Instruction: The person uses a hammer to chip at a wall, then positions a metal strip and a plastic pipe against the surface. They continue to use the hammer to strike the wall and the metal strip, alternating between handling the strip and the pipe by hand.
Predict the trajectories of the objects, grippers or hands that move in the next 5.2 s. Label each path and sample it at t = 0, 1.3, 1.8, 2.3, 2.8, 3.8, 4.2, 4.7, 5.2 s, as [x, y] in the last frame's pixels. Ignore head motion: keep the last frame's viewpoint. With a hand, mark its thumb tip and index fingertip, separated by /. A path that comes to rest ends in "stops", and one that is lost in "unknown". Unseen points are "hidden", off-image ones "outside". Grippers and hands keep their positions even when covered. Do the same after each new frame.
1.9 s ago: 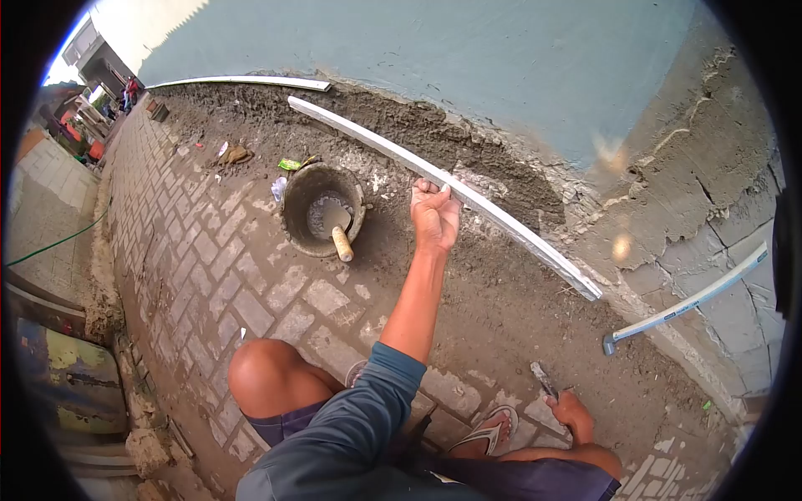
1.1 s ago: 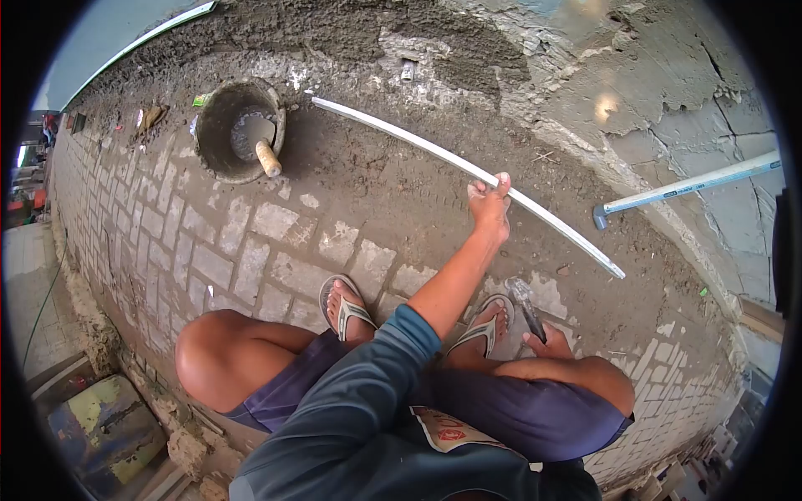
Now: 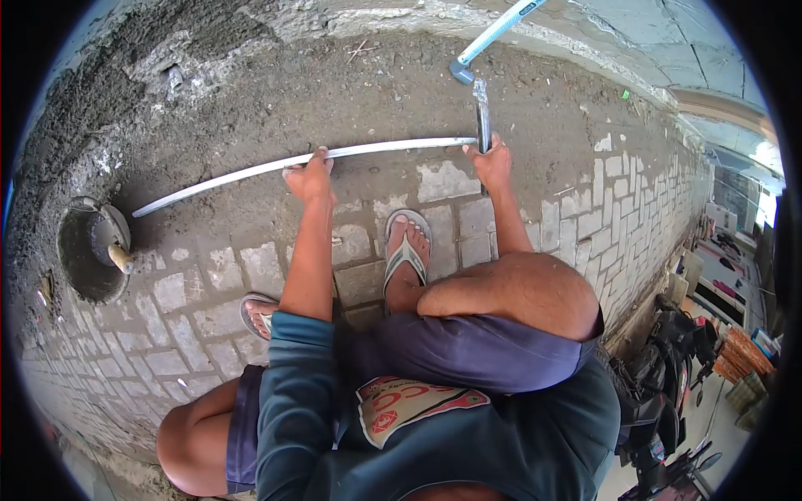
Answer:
long white strip: [308, 158] [280, 166] [291, 167] [303, 163] [296, 163] [292, 163] [286, 164] [273, 167] [256, 179]
claw hammer: [484, 125] [451, 144] [446, 144] [472, 174] [472, 178] [442, 187] [453, 182] [439, 189] [444, 174]
left hand: [323, 147]/[302, 158] [411, 150]/[413, 144] [428, 152]/[431, 148] [411, 149]/[416, 149] [406, 152]/[411, 153] [399, 160]/[410, 151] [405, 161]/[412, 156] [404, 160]/[409, 153] [274, 167]/[245, 176]
right hand: [471, 146]/[483, 141] [451, 169]/[461, 158] [450, 170]/[459, 160] [461, 192]/[475, 195] [462, 200]/[471, 196] [441, 206]/[455, 212] [443, 207]/[454, 212] [435, 206]/[448, 210] [432, 186]/[444, 192]

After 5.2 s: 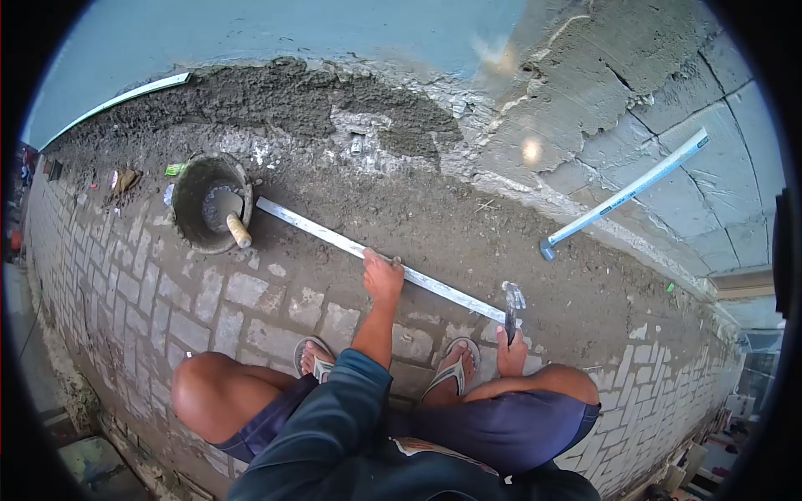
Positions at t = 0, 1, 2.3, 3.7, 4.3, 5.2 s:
long white strip: [380, 259] [342, 126] [289, 64] [307, 67] [318, 67] [322, 66]
claw hammer: [511, 319] [607, 270] [635, 245] [604, 252] [602, 250] [453, 162]
left hand: [397, 259]/[373, 251] [325, 111]/[320, 115] [269, 55]/[266, 64] [281, 56]/[279, 68] [298, 56]/[300, 61] [302, 56]/[292, 61]
right hand: [500, 325]/[505, 333] [584, 269]/[587, 282] [600, 272]/[604, 290] [579, 271]/[588, 291] [577, 275]/[586, 293] [462, 178]/[495, 155]

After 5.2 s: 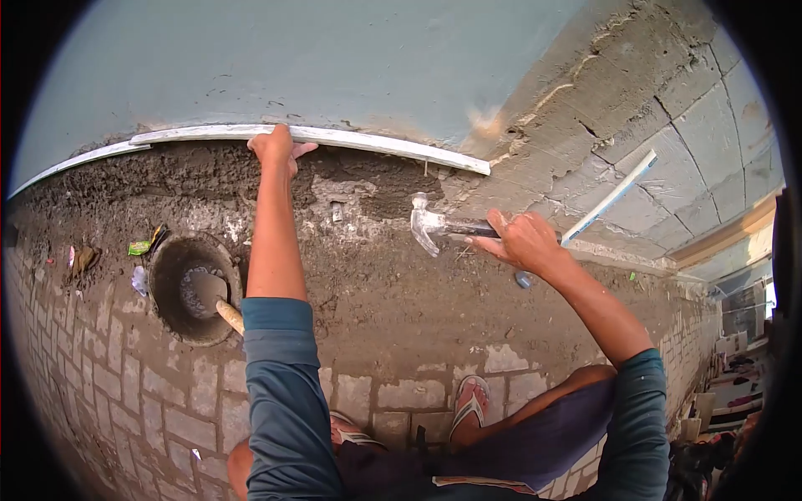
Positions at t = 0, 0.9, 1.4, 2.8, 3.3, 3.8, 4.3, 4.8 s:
long white strip: [307, 134] [290, 137] [303, 134] stops
claw hammer: [464, 228] [478, 219] [466, 222] [466, 247] [473, 197] [466, 231] stops
left hand: [287, 123]/[273, 127] [282, 129]/[253, 145] [287, 122]/[260, 138] [284, 122]/[277, 132] [286, 122]/[274, 136] [284, 120]/[266, 137] stops
right hand: [477, 242]/[499, 217] [479, 233]/[507, 220] [475, 235]/[501, 215] [467, 239]/[487, 213] [480, 210]/[503, 194] [468, 237]/[492, 218] [465, 235]/[491, 213] [476, 229]/[503, 211]

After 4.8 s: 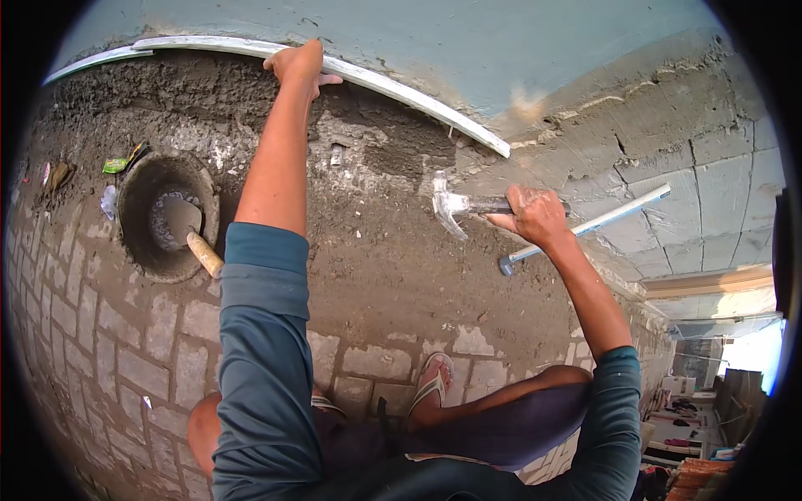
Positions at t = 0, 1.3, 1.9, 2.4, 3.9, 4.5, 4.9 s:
claw hammer: [482, 205] [489, 325] [477, 331] [466, 324] stops
white PVC pipe with grey elbow: [588, 227] [588, 227] [588, 227] [588, 227] [588, 227] [582, 202] [479, 90]
left hand: [314, 44]/[281, 59] [321, 55]/[298, 72] [347, 149]/[333, 150] [385, 251]/[373, 236] [341, 155]/[324, 155] [330, 155]/[324, 161] [327, 163]/[330, 163]
right hand: [490, 206]/[521, 195] [493, 333]/[505, 332] [484, 340]/[490, 344] [474, 337]/[481, 337] [514, 288]/[523, 279] [566, 195]/[574, 187] [436, 86]/[458, 73]

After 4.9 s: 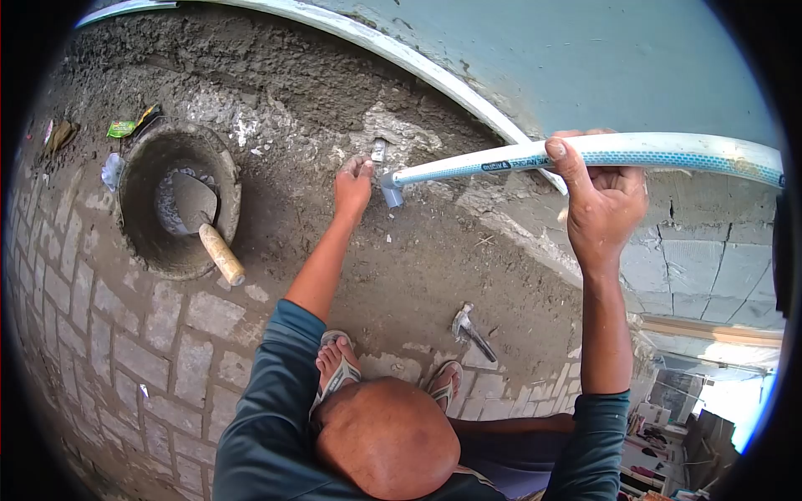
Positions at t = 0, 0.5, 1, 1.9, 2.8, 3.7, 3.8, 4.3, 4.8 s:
long white strip: [403, 56] [403, 56] [403, 56] [403, 56] [403, 56] [403, 56] [403, 56] [403, 56] [384, 49]
white PVC pipe with grey elbow: [589, 150] [555, 77] [542, 70] [530, 57] [493, 45] [485, 38] [486, 41] [509, 30] [526, 49]
left hand: [368, 158]/[370, 158] [381, 166]/[372, 149] [384, 167]/[373, 147] [382, 169]/[378, 147] [384, 168]/[378, 149] [383, 167]/[379, 148] [386, 167]/[380, 148] [373, 92]/[369, 92] [386, 36]/[376, 43]
right hand: [559, 142]/[581, 132] [510, 55]/[547, 69] [497, 50]/[541, 64] [485, 33]/[528, 49] [473, 20]/[520, 30] [483, 24]/[517, 23] [478, 25]/[516, 28] [479, 20]/[521, 28] [492, 36]/[538, 42]

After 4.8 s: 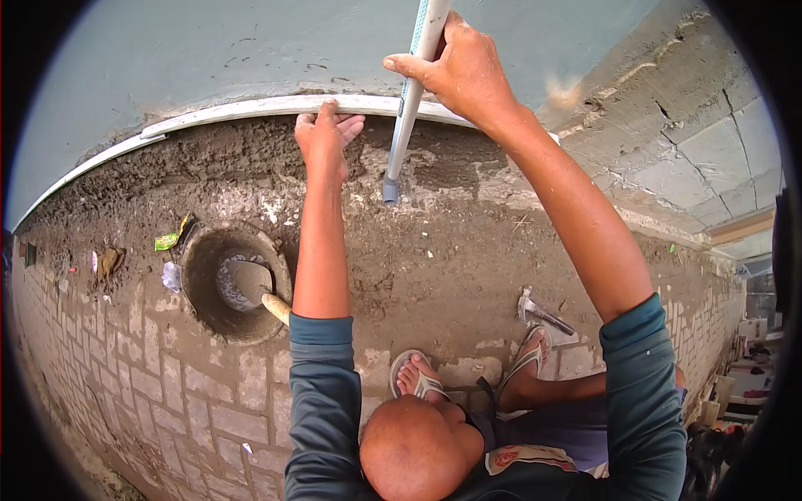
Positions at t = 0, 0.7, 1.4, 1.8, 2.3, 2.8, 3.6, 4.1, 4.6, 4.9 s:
long white strip: [341, 104] [315, 104] [315, 104] [315, 104] [315, 104] [315, 104] [358, 101] [355, 99] [355, 99] [364, 102]
white PVC pipe with grey elbow: [422, 53] [476, 71] [457, 71] [446, 54] [424, 42] [416, 36] [566, 184] [568, 185] [572, 193] [574, 191]
left hand: [332, 97]/[330, 104] [394, 200]/[386, 187] [387, 193]/[384, 180] [388, 194]/[383, 176] [399, 194]/[377, 173] [399, 193]/[381, 170] [356, 93]/[353, 102] [355, 94]/[352, 102] [364, 90]/[350, 97] [362, 93]/[353, 101]
right hand: [390, 61]/[431, 39] [441, 64]/[484, 56] [406, 62]/[446, 57] [401, 52]/[446, 45] [375, 52]/[423, 37] [375, 45]/[413, 32] [539, 180]/[548, 189] [547, 177]/[553, 185] [561, 178]/[565, 188] [564, 179]/[567, 189]

